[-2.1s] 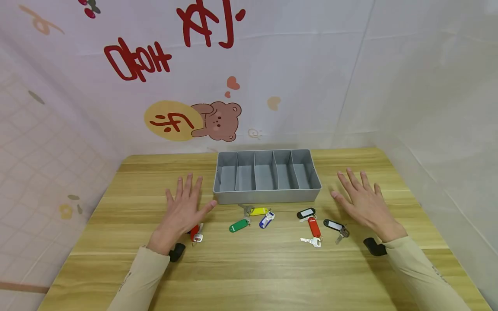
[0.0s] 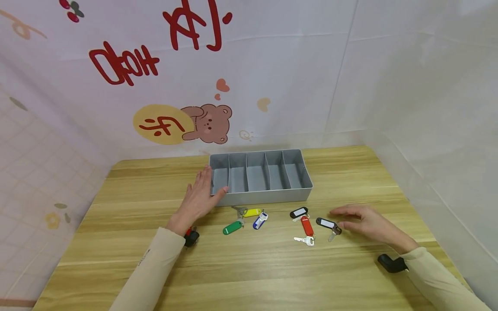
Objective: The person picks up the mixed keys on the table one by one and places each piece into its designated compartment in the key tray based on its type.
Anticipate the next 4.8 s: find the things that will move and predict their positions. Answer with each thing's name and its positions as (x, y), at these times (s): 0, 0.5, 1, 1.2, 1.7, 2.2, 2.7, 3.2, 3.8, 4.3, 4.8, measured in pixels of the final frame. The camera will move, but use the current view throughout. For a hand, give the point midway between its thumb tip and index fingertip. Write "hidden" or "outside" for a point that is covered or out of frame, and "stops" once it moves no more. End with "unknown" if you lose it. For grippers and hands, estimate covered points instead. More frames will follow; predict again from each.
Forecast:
key with black tag: (328, 225) (328, 225) (328, 223) (328, 224) (330, 212) (327, 196) (315, 176) (299, 173) (292, 174) (292, 176) (295, 185)
right hand: (336, 220) (337, 226) (339, 224) (340, 221) (339, 207) (336, 190) (322, 170) (305, 166) (294, 168) (294, 169) (302, 166)

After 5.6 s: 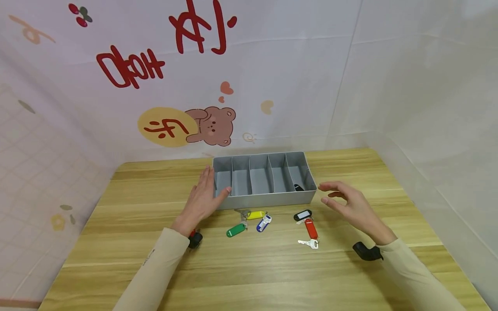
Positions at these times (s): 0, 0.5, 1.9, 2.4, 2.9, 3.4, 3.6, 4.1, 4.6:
key with black tag: (303, 215) (303, 215) (303, 214) (303, 211) (306, 210) (318, 214) (318, 209) (316, 202) (314, 189)
right hand: (323, 194) (319, 208) (312, 217) (312, 217) (315, 213) (320, 208) (321, 207) (322, 197) (319, 182)

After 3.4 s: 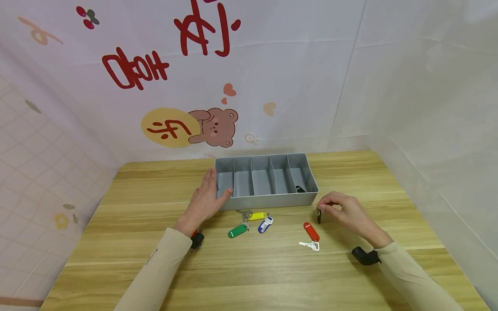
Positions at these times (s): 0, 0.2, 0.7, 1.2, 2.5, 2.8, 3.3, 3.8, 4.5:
key with black tag: (319, 215) (319, 210) (317, 203) (316, 190) (305, 174) (303, 175) (301, 181) stops
right hand: (322, 209) (323, 208) (324, 198) (321, 183) (307, 167) (306, 168) (303, 172) (301, 174) (312, 170)

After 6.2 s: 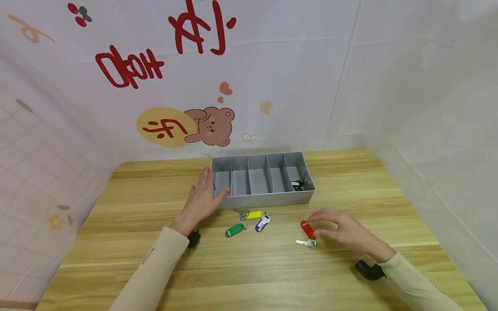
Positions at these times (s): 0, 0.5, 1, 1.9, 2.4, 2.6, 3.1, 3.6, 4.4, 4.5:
key with red tag: (308, 234) (308, 234) (308, 234) (307, 234) (305, 230) (306, 227) (309, 219) (307, 205) (293, 184) (291, 181)
right hand: (313, 229) (310, 237) (312, 240) (312, 244) (313, 237) (313, 232) (312, 217) (311, 199) (296, 175) (294, 173)

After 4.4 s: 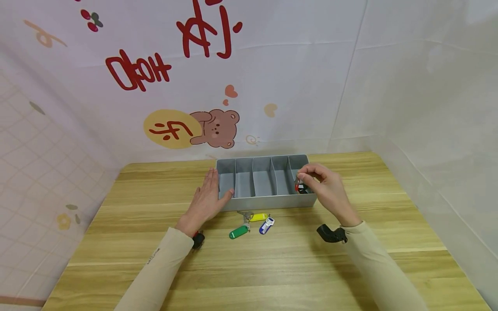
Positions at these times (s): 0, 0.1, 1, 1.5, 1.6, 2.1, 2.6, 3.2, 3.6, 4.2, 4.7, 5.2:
key with red tag: (298, 186) (295, 183) (288, 181) (286, 184) (286, 191) stops
right hand: (301, 177) (298, 175) (289, 174) (286, 175) (286, 173) (302, 168) (311, 178) (310, 181) unknown

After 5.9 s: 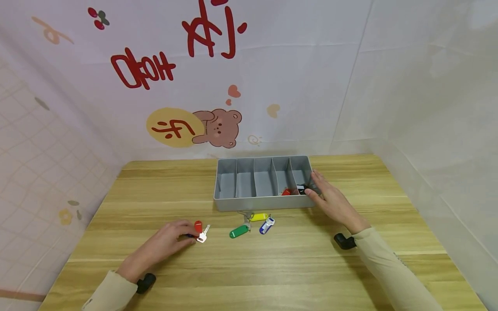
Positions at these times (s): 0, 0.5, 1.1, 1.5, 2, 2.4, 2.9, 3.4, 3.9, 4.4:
key with red tag: (200, 231) (202, 232) (218, 227) (236, 217) (259, 208) (277, 197) (284, 181) (288, 183) (286, 185) (284, 189)
left hand: (197, 242) (199, 238) (218, 222) (238, 211) (261, 201) (279, 190) (288, 172) (292, 172) (291, 175) (289, 170)

